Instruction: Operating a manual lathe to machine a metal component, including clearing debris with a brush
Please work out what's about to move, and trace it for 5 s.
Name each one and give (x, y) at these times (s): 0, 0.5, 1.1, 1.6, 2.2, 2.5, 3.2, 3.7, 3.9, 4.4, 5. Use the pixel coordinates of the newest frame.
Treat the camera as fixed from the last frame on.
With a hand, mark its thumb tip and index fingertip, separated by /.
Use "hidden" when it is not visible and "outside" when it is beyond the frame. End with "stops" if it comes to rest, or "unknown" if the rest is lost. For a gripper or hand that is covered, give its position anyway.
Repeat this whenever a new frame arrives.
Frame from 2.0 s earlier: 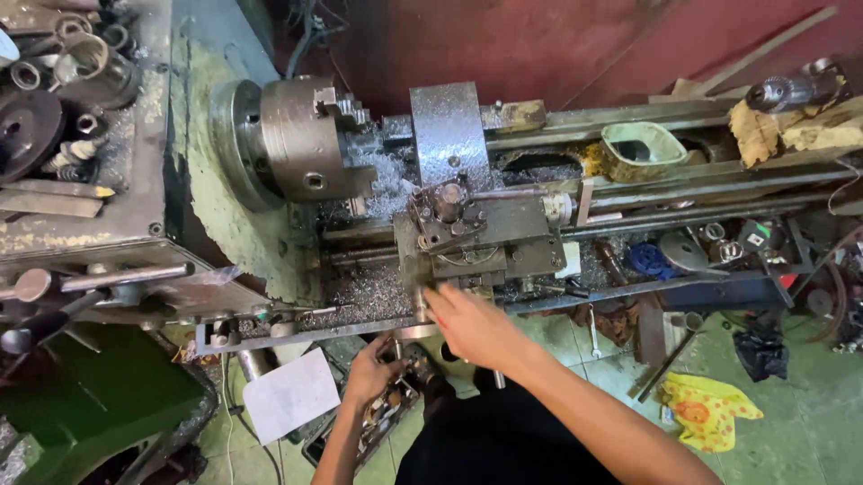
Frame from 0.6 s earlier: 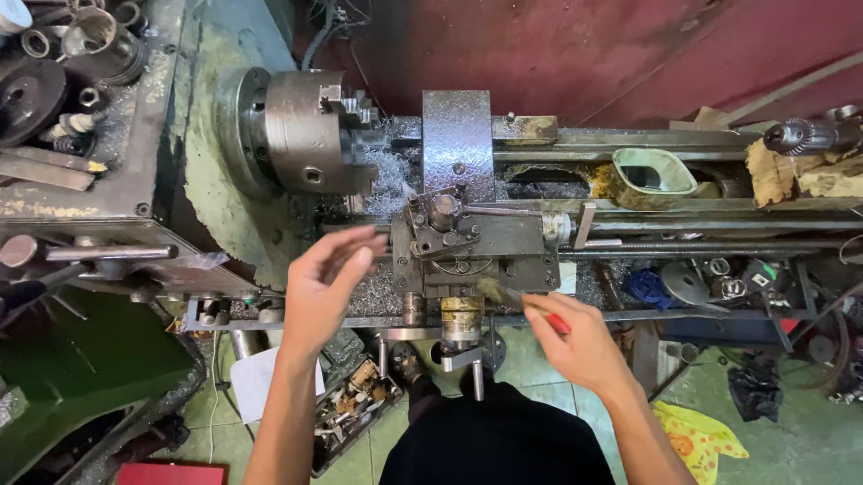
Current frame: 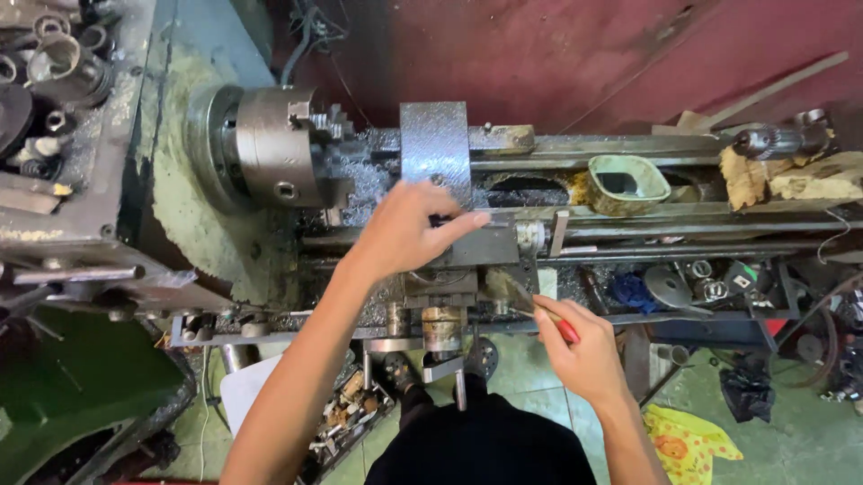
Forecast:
red-handled paint brush: (537, 306) (576, 260) (513, 160) (433, 120) (387, 109) (393, 125) (383, 112) (377, 119) (377, 124) (372, 116) (379, 127)
left hand: (487, 218)/(460, 238) (485, 236)/(453, 230) (493, 225)/(456, 226) (501, 222)/(442, 227) (500, 221)/(439, 226) (496, 218)/(439, 225) (338, 101)/(315, 62) (331, 100)/(311, 82) (335, 101)/(314, 82) (335, 107)/(317, 94) (336, 106)/(318, 94)
right hand: (540, 316)/(531, 301) (591, 272)/(577, 256) (513, 155)/(507, 156) (434, 108)/(436, 125) (386, 106)/(387, 111) (389, 121)/(395, 132) (377, 116)/(376, 115) (376, 127)/(377, 128) (375, 135)/(372, 134) (365, 127)/(365, 127) (371, 134)/(374, 134)

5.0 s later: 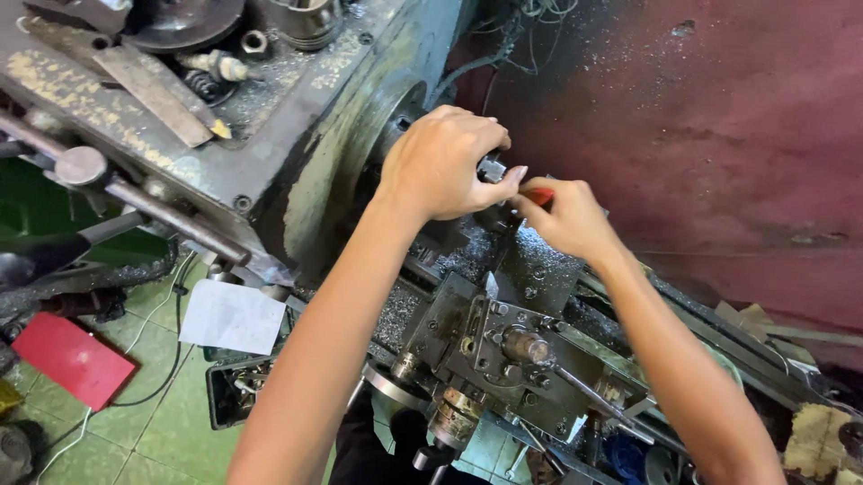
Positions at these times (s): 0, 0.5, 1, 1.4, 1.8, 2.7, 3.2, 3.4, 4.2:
red-handled paint brush: (526, 201) (513, 234) (506, 234) (492, 243) (495, 238) (483, 247) (500, 242) (505, 245) (556, 232)
right hand: (514, 202)/(515, 203) (500, 246)/(505, 246) (496, 238)/(492, 239) (486, 248)/(479, 242) (487, 247)/(479, 241) (472, 249)/(466, 242) (497, 250)/(493, 240) (501, 253)/(492, 246) (562, 238)/(555, 226)

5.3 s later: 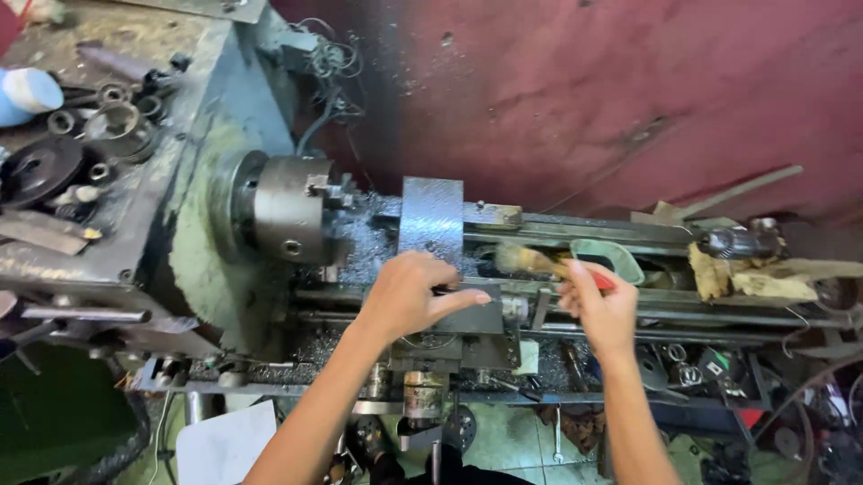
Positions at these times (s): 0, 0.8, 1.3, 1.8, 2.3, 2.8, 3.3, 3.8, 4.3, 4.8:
red-handled paint brush: (557, 268) (529, 282) (514, 284) (501, 288) (509, 297) (533, 303) (532, 310) (523, 313) (529, 314) (542, 321)
right hand: (575, 267)/(566, 265) (533, 285)/(528, 281) (527, 289)/(516, 281) (517, 292)/(506, 287) (519, 305)/(510, 297) (543, 310)/(532, 308) (541, 320)/(530, 315) (533, 326)/(527, 315) (530, 321)/(526, 316) (548, 331)/(543, 325)

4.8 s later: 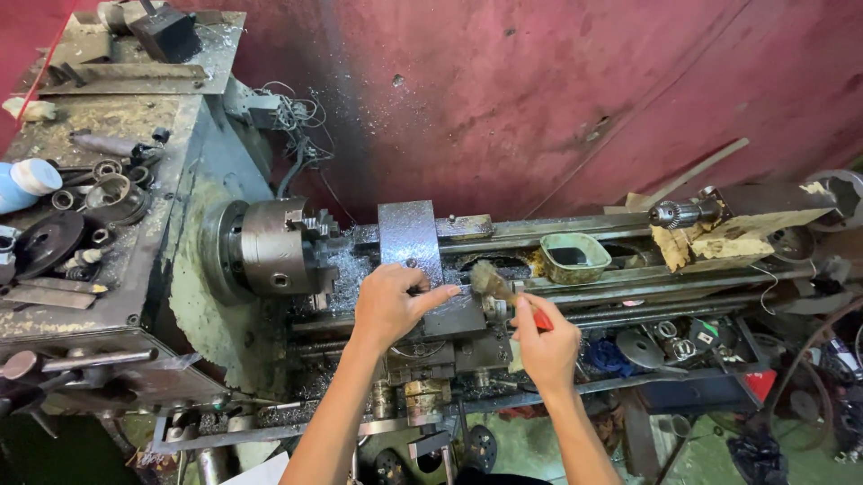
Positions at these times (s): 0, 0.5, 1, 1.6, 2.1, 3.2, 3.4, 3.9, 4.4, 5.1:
red-handled paint brush: (514, 298) (506, 310) (496, 324) (504, 324) (468, 321) (492, 318) (467, 331) (487, 305) (518, 322) (511, 315)
right hand: (520, 305)/(515, 301) (512, 316)/(508, 310) (502, 328)/(495, 321) (513, 332)/(507, 324) (474, 321)/(465, 322) (492, 319)/(493, 315) (472, 333)/(462, 331) (491, 306)/(483, 305) (520, 325)/(514, 324) (514, 317)/(507, 320)

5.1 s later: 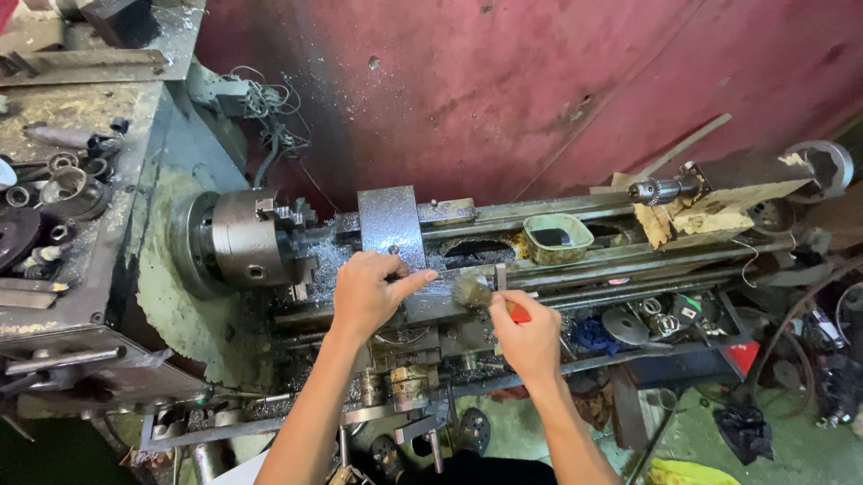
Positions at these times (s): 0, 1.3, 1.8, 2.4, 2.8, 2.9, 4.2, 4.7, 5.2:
red-handled paint brush: (494, 299) (485, 276) (459, 306) (435, 303) (464, 280) (452, 294) (464, 286) (487, 286) (444, 320)
right hand: (497, 302)/(490, 305) (486, 277)/(484, 280) (450, 309)/(445, 308) (428, 302)/(422, 301) (459, 283)/(454, 285) (437, 290)/(435, 291) (460, 291)/(457, 290) (487, 290)/(480, 289) (442, 325)/(437, 320)

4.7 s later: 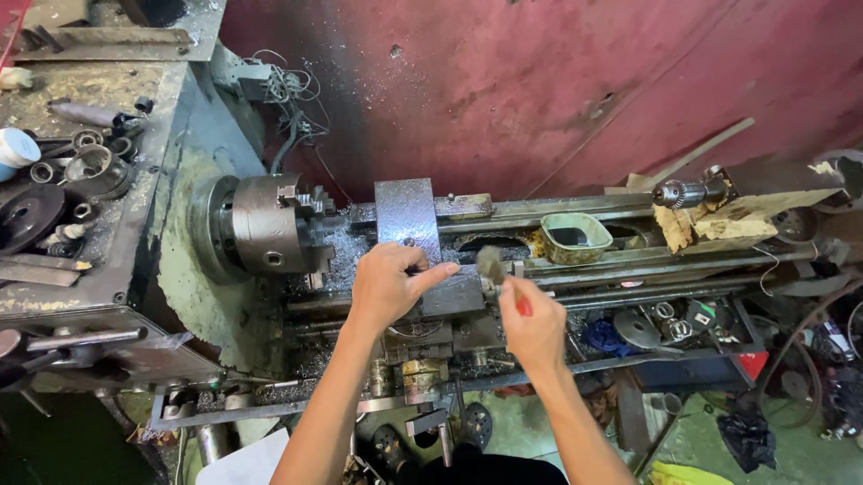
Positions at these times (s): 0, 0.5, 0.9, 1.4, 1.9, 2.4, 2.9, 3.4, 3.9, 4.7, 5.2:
red-handled paint brush: (506, 283) (462, 316) (487, 293) (494, 315) (456, 326) (512, 309) (505, 328) (460, 342) (500, 329) (509, 296) (506, 319)
right hand: (506, 287)/(498, 286) (460, 321)/(454, 315) (491, 302)/(483, 295) (497, 320)/(489, 319) (453, 334)/(447, 323) (514, 318)/(512, 305) (512, 333)/(506, 327) (460, 345)/(452, 341) (508, 332)/(500, 325) (513, 300)/(506, 295) (503, 325)/(499, 317)

